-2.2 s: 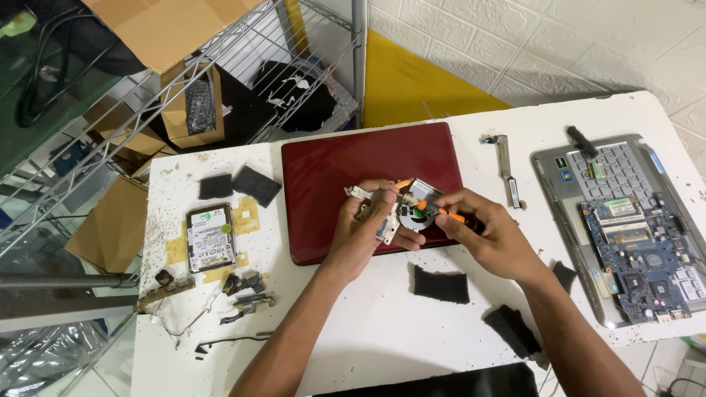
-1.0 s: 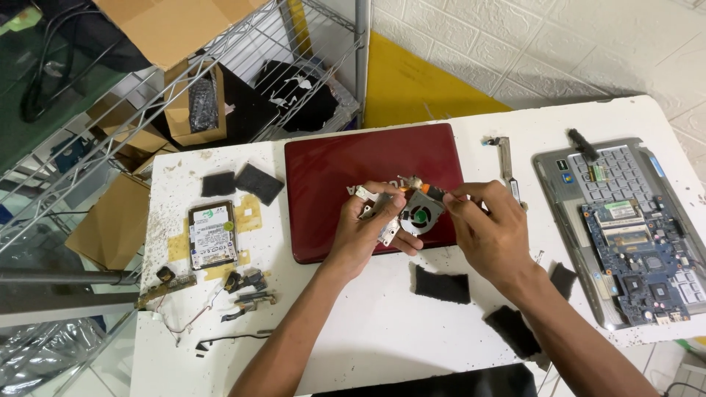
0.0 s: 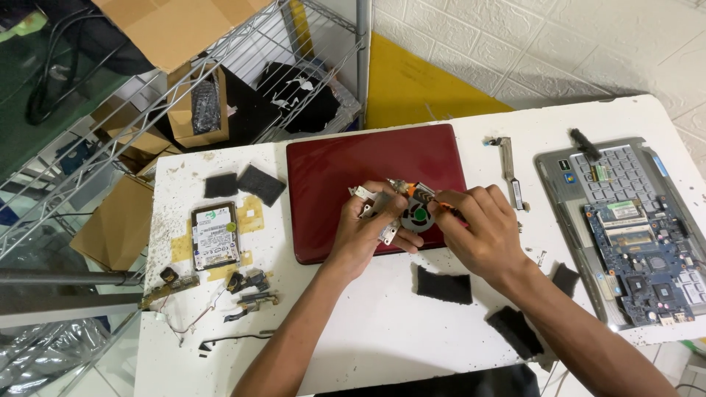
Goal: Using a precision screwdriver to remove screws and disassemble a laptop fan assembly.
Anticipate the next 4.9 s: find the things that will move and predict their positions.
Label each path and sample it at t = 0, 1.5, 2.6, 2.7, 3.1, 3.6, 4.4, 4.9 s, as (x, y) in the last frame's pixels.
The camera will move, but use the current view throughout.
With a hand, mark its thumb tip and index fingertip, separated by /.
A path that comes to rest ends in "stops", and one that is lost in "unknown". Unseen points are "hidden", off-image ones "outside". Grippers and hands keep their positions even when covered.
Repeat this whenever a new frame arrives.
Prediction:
orange and black precision screwdriver: (431, 200) (458, 208) (468, 193) (466, 193) (461, 198) (464, 204) (443, 231) (451, 222)
metal heatsink housing with copper pipe: (393, 210) (395, 207) (397, 204) (397, 204) (395, 205) (391, 204) (408, 208) (410, 211)
small cooling fan on silver plate: (418, 214) (420, 209) (420, 204) (420, 204) (419, 202) (417, 200) (436, 200) (436, 200)
left hand: (407, 200)/(402, 197) (390, 196)/(395, 189) (393, 194)/(394, 189) (392, 196)/(393, 190) (393, 197)/(392, 193) (395, 201)/(386, 192) (410, 210)/(406, 209) (412, 216)/(403, 211)
right hand: (442, 199)/(442, 219) (427, 228)/(441, 203) (441, 214)/(438, 211) (440, 215)/(436, 213) (435, 219)/(434, 217) (428, 217)/(435, 210) (424, 220)/(425, 212) (438, 211)/(432, 208)

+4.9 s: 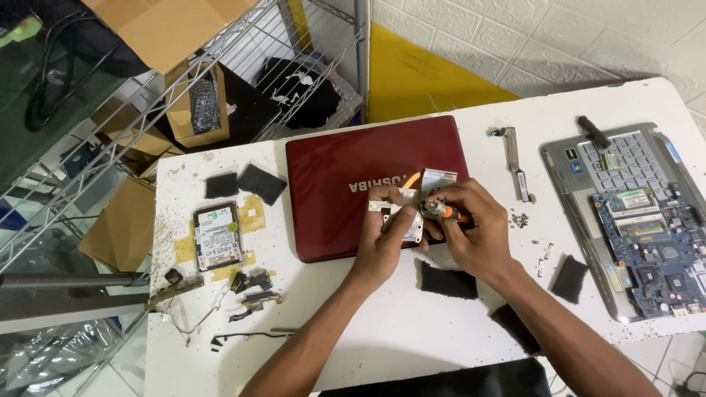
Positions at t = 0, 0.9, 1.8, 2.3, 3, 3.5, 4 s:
orange and black precision screwdriver: (451, 214) (454, 206) (488, 186) (487, 183) (476, 185) (472, 184) (468, 185)
small cooling fan on silver plate: (436, 192) (428, 191) (424, 201) (428, 198) stops
left hand: (412, 210)/(402, 204) (422, 228)/(405, 229) (394, 200)/(381, 192) (402, 204)/(384, 200) (412, 210)/(389, 196) (416, 214)/(386, 199) (422, 220)/(391, 199)
right hand: (438, 203)/(432, 201) (441, 204)/(433, 210) (455, 200)/(448, 195) (455, 200)/(450, 194) (446, 219)/(450, 198) (444, 217)/(450, 194) (440, 213)/(454, 197)

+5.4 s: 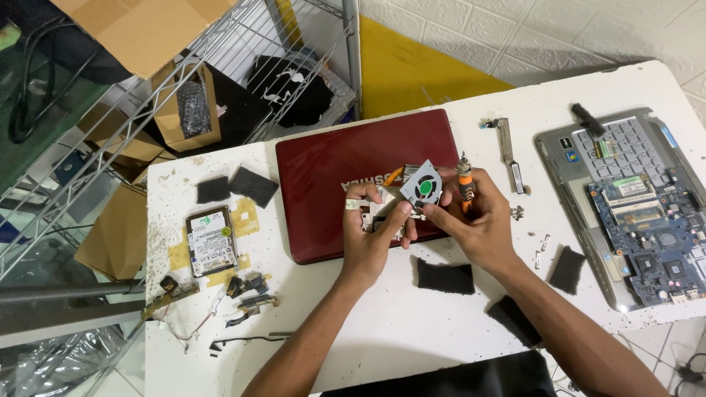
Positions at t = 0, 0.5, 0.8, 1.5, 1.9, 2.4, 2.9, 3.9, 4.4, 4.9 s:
orange and black precision screwdriver: (466, 186) (475, 188) (482, 187) (453, 194) (459, 187) (442, 215) (423, 215) (420, 220) (422, 231) (425, 225)
metal heatsink housing with copper pipe: (389, 200) (394, 199) (389, 192) (335, 172) (339, 173) (357, 175) (358, 172) (352, 174) (377, 185) (372, 185)
small cooling fan on silver plate: (424, 186) (429, 195) (435, 194) (426, 190) (430, 180) (418, 196) (407, 196) (394, 205) (393, 219) (394, 216)
left hand: (404, 205)/(379, 201) (406, 207)/(383, 201) (396, 197)/(372, 193) (338, 170)/(316, 172) (343, 172)/(320, 175) (359, 182)/(339, 177) (361, 180)/(346, 173) (358, 177)/(353, 175) (377, 195)/(381, 192) (371, 191)/(374, 189)
right hand: (425, 209)/(442, 183) (438, 197)/(448, 185) (446, 196)/(451, 190) (448, 192)/(443, 188) (448, 184)/(450, 181) (433, 204)/(440, 206) (426, 201)/(429, 208) (430, 217)/(420, 214) (436, 225)/(413, 215) (437, 227)/(410, 206)

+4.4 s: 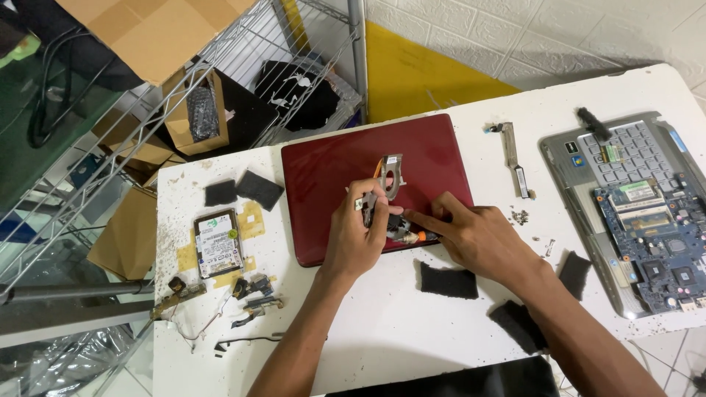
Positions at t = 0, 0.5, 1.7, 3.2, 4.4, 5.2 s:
orange and black precision screwdriver: (426, 236) (429, 230) (439, 216) (413, 236) stops
metal heatsink housing with copper pipe: (381, 191) (375, 190) (353, 179) stops
small cooling fan on silver plate: (397, 224) (398, 221) (392, 211) stops
left hand: (380, 200)/(385, 197) (375, 196)/(378, 195) (389, 197)/(348, 185) (370, 187)/(355, 186) stops
right hand: (440, 230)/(417, 220) (441, 232)/(414, 211) (438, 218)/(426, 207) (417, 238)/(409, 214) stops

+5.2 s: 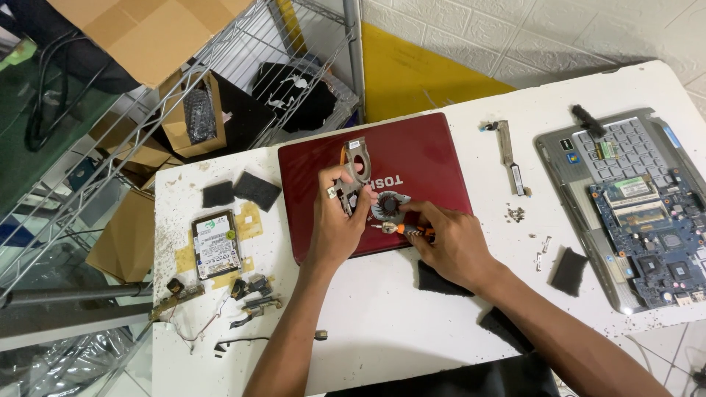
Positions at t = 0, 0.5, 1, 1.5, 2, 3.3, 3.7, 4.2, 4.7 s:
metal heatsink housing with copper pipe: (353, 179) (354, 178) (353, 179) (355, 180) (368, 184) (373, 189) stops
left hand: (367, 187)/(352, 185) (366, 187)/(352, 185) (365, 188)/(353, 185) (370, 189)/(356, 186) (397, 210)/(364, 193) (394, 219)/(368, 195) stops

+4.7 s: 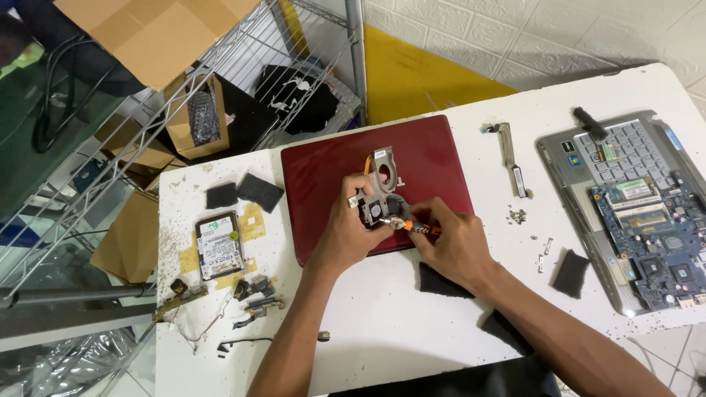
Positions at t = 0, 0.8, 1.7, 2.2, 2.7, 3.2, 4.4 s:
metal heatsink housing with copper pipe: (376, 191) (361, 177) (368, 178) (363, 176) (363, 174) (363, 174) (357, 172)
left hand: (398, 222)/(370, 197) (380, 199)/(357, 186) (405, 210)/(365, 188) (378, 209)/(359, 189) (377, 214)/(358, 195) (379, 205)/(362, 188) (381, 199)/(356, 184)

